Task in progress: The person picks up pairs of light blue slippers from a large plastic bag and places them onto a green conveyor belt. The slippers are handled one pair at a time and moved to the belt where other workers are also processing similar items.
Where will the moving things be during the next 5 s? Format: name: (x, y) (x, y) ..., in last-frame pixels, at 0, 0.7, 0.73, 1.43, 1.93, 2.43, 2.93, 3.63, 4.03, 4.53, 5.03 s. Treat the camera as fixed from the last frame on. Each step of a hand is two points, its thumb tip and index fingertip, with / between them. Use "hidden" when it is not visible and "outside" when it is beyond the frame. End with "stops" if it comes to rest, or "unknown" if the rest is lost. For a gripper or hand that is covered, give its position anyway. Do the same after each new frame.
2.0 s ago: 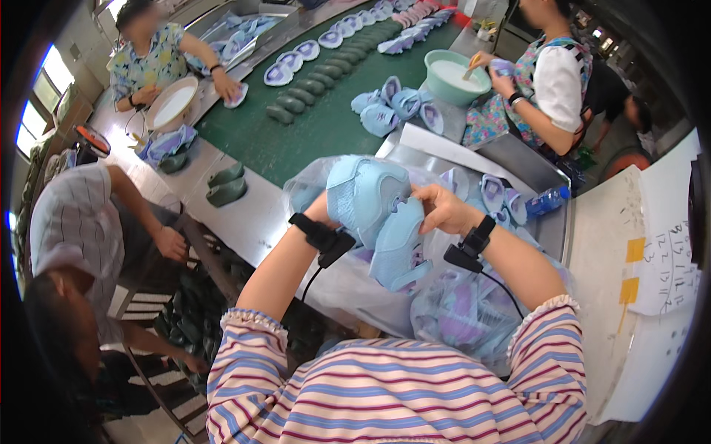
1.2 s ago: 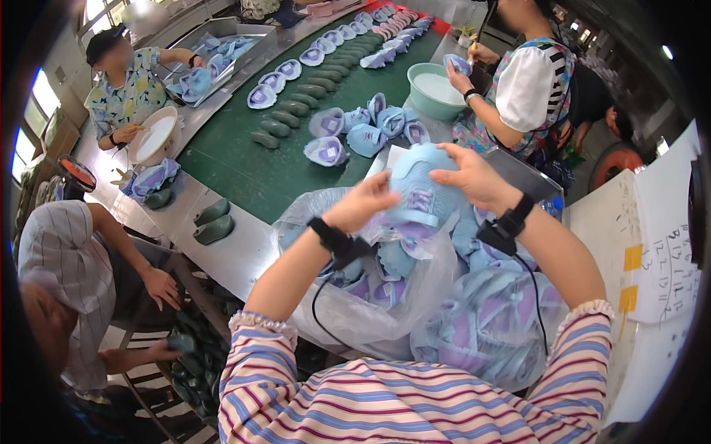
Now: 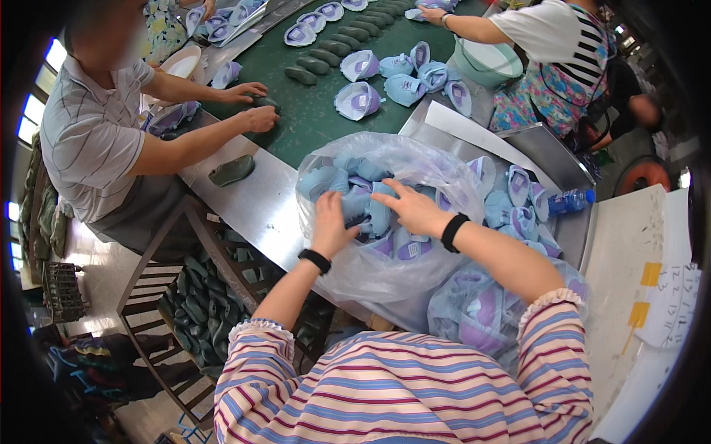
bunch of light blue slippers: (372, 209) (408, 194) (409, 194) (420, 272) (490, 222) (460, 234) (479, 176) (438, 167) (324, 112) (259, 74) (229, 63)
light blue slipper: (324, 183) (363, 216) (358, 211) (347, 213) (354, 184) (371, 202) (389, 173) (370, 184) (330, 151) (274, 95) hidden
left hand: (357, 228)/(341, 193) (351, 240)/(344, 198) (349, 241)/(339, 200) (351, 202)/(358, 154) (320, 192)/(325, 179) (369, 163)/(385, 165) (389, 138)/(391, 135) (386, 142)/(395, 149) (305, 102)/(313, 106) (251, 65)/(242, 74) (346, 227)/(352, 205)
right hand: (396, 211)/(377, 197) (431, 174)/(425, 168) (431, 173)/(426, 167) (450, 220)/(411, 181) (508, 190)/(478, 166) (474, 183)/(456, 164) (497, 148)/(483, 147) (432, 133)/(417, 128) (451, 171)/(445, 166) (447, 241)/(438, 232) (397, 236)/(384, 227)

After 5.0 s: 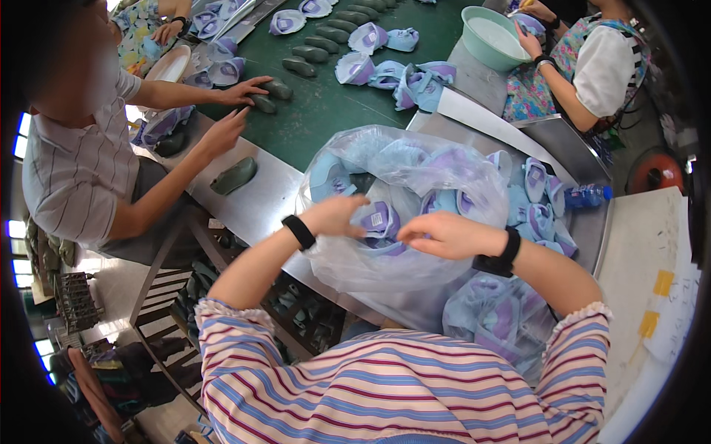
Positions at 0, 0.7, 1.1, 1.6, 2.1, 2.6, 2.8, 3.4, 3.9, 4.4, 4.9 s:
large clear plastic bag: (400, 211) (400, 211) (400, 211) (400, 211) (400, 211) (400, 211) (400, 211) (400, 211) (400, 211) (400, 211) (432, 210)
stack of light blue slippers: hidden (401, 208) (409, 217) (443, 285) (453, 270) (418, 230) (411, 266) (252, 64) (223, 71) stops
light blue slipper with purple lining: (378, 220) hidden hidden (383, 249) (359, 210) (364, 222) (379, 262) hidden hidden hidden hidden
left hand: (360, 232)/(365, 207) (298, 189)/(296, 177) (383, 199)/(391, 186) (383, 276)/(370, 241) (331, 235)/(351, 208) (362, 254)/(373, 206) (374, 235)/(381, 192) (245, 58)/(224, 65) (391, 231)/(403, 221) (437, 181)/(440, 156) (414, 230)/(435, 196)
right hand: (415, 248)/(402, 237) (426, 206)/(413, 196) (433, 190)/(418, 191) (444, 275)/(451, 264) (486, 242)/(466, 238) (461, 193)/(434, 187) (440, 203)/(425, 208) (452, 231)/(446, 226) (443, 223)/(439, 209) (486, 178)/(491, 146) (483, 204)/(482, 192)

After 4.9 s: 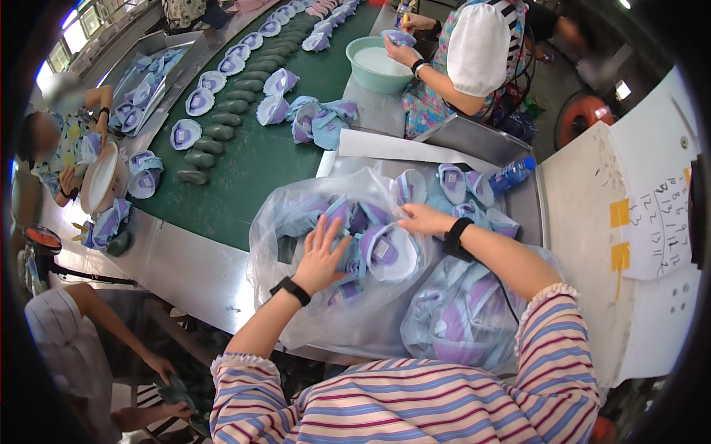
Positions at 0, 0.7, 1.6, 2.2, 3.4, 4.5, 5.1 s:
large clear plastic bag: (339, 255) (327, 279) stops
bundle of light blue slippers: (353, 253) (329, 263) (310, 247) (344, 259) (383, 206) (297, 149) (297, 149)
bunch of light blue slippers: hidden hidden hidden hidden hidden (299, 227) (310, 266)
left hand: (343, 274)/(348, 239) (313, 266)/(301, 260) (252, 288)/(243, 276) (271, 245)/(286, 254) (227, 190)/(242, 174) (299, 246)/(295, 227) (295, 290)/(284, 261)
right hand: (399, 227)/(397, 216) (367, 286)/(353, 247) (385, 200)/(373, 203) (378, 224)/(363, 200) (402, 178)/(391, 163) (327, 233)/(293, 217) (344, 256)/(323, 222)

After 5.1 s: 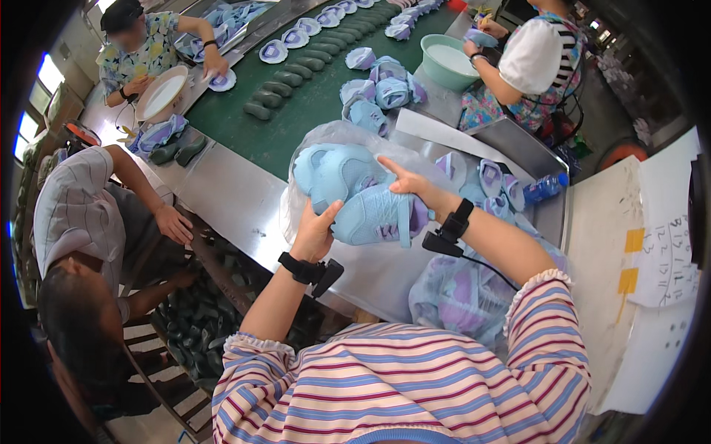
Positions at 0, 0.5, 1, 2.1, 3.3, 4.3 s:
large clear plastic bag: (355, 211) (355, 211) (355, 211) (355, 211) (351, 239) (363, 203)
bunch of light blue slippers: (355, 194) (269, 192) (314, 202) (371, 110) (363, 93) (363, 93)
light blue slipper: hidden hidden hidden hidden (345, 281) (338, 186)
left hand: (339, 202)/(334, 183) (272, 214)/(256, 194) (264, 208)/(281, 194) (271, 109)/(282, 105) (338, 262)/(339, 237) (333, 191)/(333, 184)
right hand: (391, 185)/(379, 161) (391, 226)/(377, 219) (363, 236)/(353, 214) (381, 92)/(377, 101) (420, 208)/(409, 211) (432, 164)/(428, 160)

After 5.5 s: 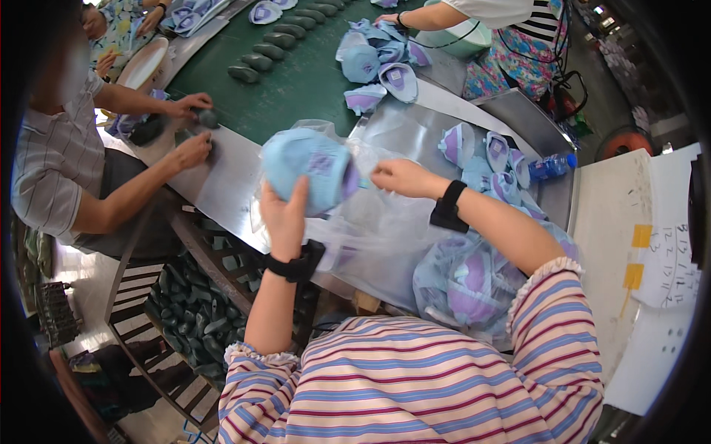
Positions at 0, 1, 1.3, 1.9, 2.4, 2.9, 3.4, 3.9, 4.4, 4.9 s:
large clear plastic bag: (372, 211) (364, 201) (360, 228) (360, 228) (343, 208) (330, 202) (333, 226) stops
light blue slipper: (308, 170) (322, 214) (315, 193) (217, 122) (166, 59) hidden hidden hidden hidden hidden
light blue slipper: hidden (407, 187) (380, 155) (395, 65) (391, 57) (391, 57) (391, 57) (391, 57) (391, 57) hidden
light blue slipper: hidden hidden hidden (334, 250) (334, 250) (349, 224) (366, 197) (246, 202) (181, 70) (185, 69)
left hand: (309, 182)/(295, 171) (314, 228)/(320, 216) (307, 202)/(315, 191) (203, 126)/(202, 118) (207, 58)/(179, 51) (338, 260)/(334, 245) (377, 234)/(354, 196) (230, 268)/(240, 225) (171, 85)/(169, 99) (361, 262)/(360, 251)
right hand: (379, 185)/(375, 185) (408, 184)/(406, 177) (419, 145)/(401, 134) (420, 105)/(420, 96) (365, 232)/(357, 220) (364, 248)/(357, 224) (360, 194)/(358, 186) (358, 245)/(345, 233) (399, 241)/(389, 224) (391, 259)/(375, 247)

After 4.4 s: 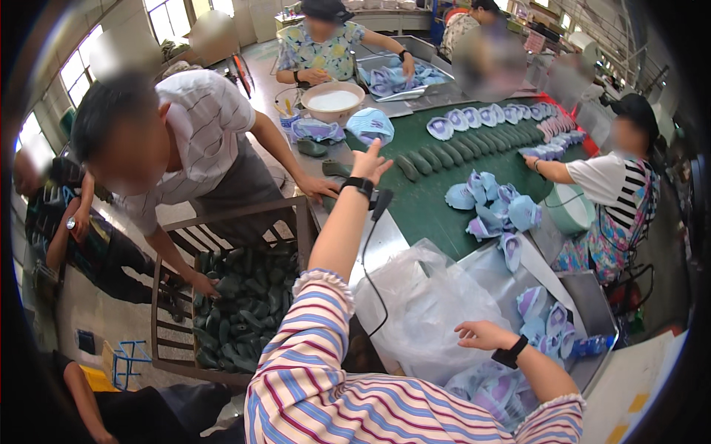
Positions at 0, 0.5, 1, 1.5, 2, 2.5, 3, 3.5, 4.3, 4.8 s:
large clear plastic bag: (422, 311) (422, 311) (422, 311) (437, 314) (437, 328) (455, 348) outside hidden hidden hidden
knotted plastic bag of slippers: (494, 394) (494, 394) (494, 394) (494, 394) (494, 394) (494, 394) (494, 394) (494, 394) (494, 394) (528, 408)
left hand: (376, 139)/(363, 145) (422, 346)/(424, 340) (420, 350)/(421, 331) (388, 289)/(357, 278) (382, 284)/(357, 252) (460, 349)/(463, 350) outside outside/(528, 441) (463, 429)/(518, 418) (462, 400)/(485, 370)
right hand: (458, 345)/(457, 332) (444, 356)/(437, 343) (459, 337)/(455, 314) (484, 368)/(480, 370) (516, 401)/(520, 379) outside/(523, 417) outside unknown

